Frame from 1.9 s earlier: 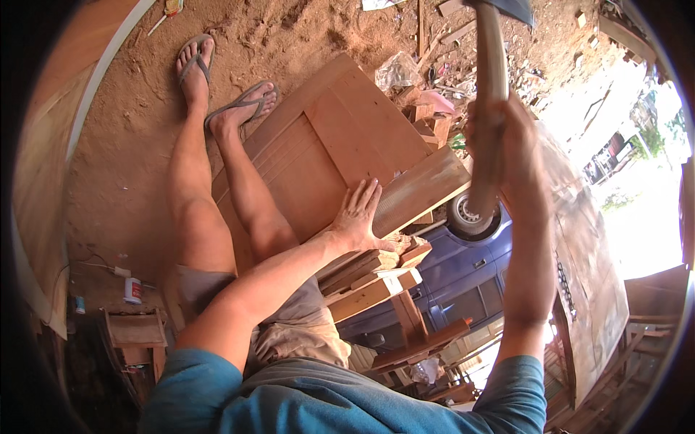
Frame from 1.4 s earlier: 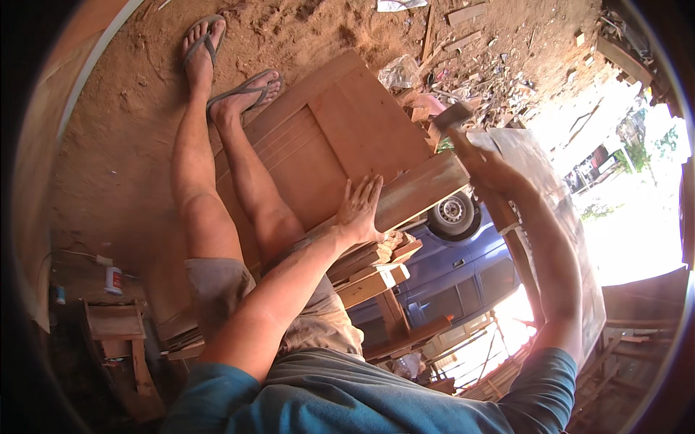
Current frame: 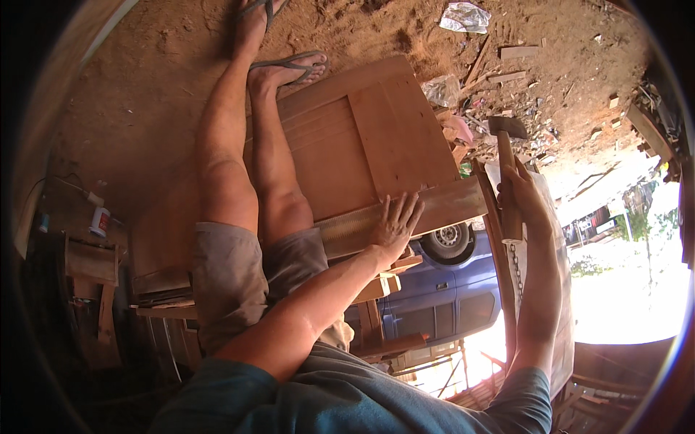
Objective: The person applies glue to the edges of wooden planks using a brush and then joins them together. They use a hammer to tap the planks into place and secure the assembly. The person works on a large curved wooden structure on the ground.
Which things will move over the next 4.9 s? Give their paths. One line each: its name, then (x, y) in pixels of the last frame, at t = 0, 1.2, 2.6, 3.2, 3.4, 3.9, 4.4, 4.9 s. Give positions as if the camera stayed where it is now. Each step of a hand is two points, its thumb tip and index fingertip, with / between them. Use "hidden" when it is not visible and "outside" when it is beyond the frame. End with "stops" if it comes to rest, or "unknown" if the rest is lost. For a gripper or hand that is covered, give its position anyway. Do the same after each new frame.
hatchet with wooden handle: (506, 163) (473, 170) (493, 164) (484, 115) (450, 122) (345, 248) (144, 286) hidden
wooden panel door: (342, 168) (342, 166) (332, 171) (321, 161) (322, 162) (269, 173) stops
left hand: (406, 230)/(422, 204) (395, 251)/(405, 202) (385, 247)/(393, 199) (383, 251)/(392, 204) (382, 251)/(392, 206) (304, 170)/(317, 115) unknown
right hand: (502, 171)/(500, 157) (476, 174)/(476, 160) (495, 169)/(494, 157) (474, 126)/(474, 118) (448, 127)/(446, 119) (316, 292)/(319, 277) (135, 284)/(129, 284) (58, 266)/(53, 262)

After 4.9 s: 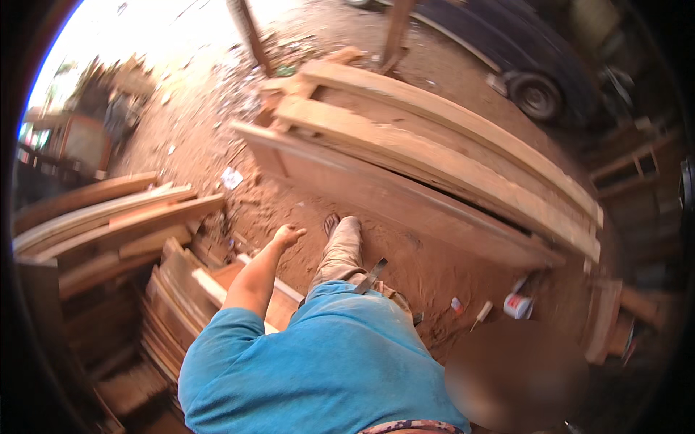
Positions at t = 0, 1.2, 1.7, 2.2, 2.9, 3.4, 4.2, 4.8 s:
hatchet with wooden handle: hidden (528, 340) (539, 290) (546, 288) (545, 274) (547, 278) (539, 272) (526, 263)
wooden panel door: (386, 201) (510, 246) (507, 242) (499, 254) (498, 254) (498, 253) (485, 248) (462, 236)
left hand: (301, 231)/(290, 228) (533, 244)/(532, 229) (536, 234)/(534, 228) (523, 256)/(519, 247) (528, 260)/(526, 246) (527, 260)/(525, 247) (515, 250)/(517, 235) (503, 225)/(492, 220)
right hand: (413, 348)/(417, 355) (525, 343)/(519, 349) (531, 297)/(530, 297) (540, 294)/(535, 296) (542, 285)/(542, 286) (542, 287)/(541, 287) (538, 281)/(538, 284) (525, 268)/(525, 270)

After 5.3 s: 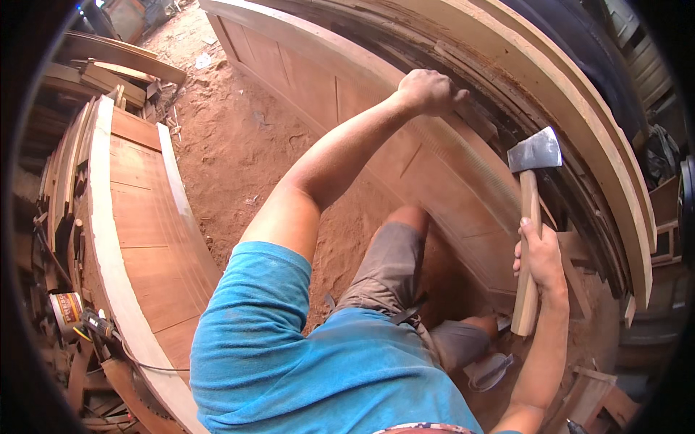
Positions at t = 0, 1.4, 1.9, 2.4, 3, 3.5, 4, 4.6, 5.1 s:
hatchet with wooden handle: (530, 204) (396, 165) (403, 161) (446, 122) (428, 87) outside outside (299, 17) outside
wooden panel door: (391, 141) (407, 125) (404, 120) (399, 132) (374, 121) (334, 106) (325, 104) (334, 105) (369, 117)
left hand: (464, 93)/(442, 99) (377, 44)/(323, 64) (359, 48)/(320, 61) (373, 46)/(323, 73) (369, 50)/(319, 77) (342, 56)/(309, 89) (337, 62)/(304, 94) (347, 57)/(312, 90) (357, 47)/(324, 81)
right hand: (526, 218)/(521, 235) (404, 184)/(412, 176) (391, 178)/(406, 168) (443, 108)/(452, 134) (423, 88)/(431, 113) outside (287, 3)/(305, 8) (299, 25)/(317, 23) outside/(394, 11)

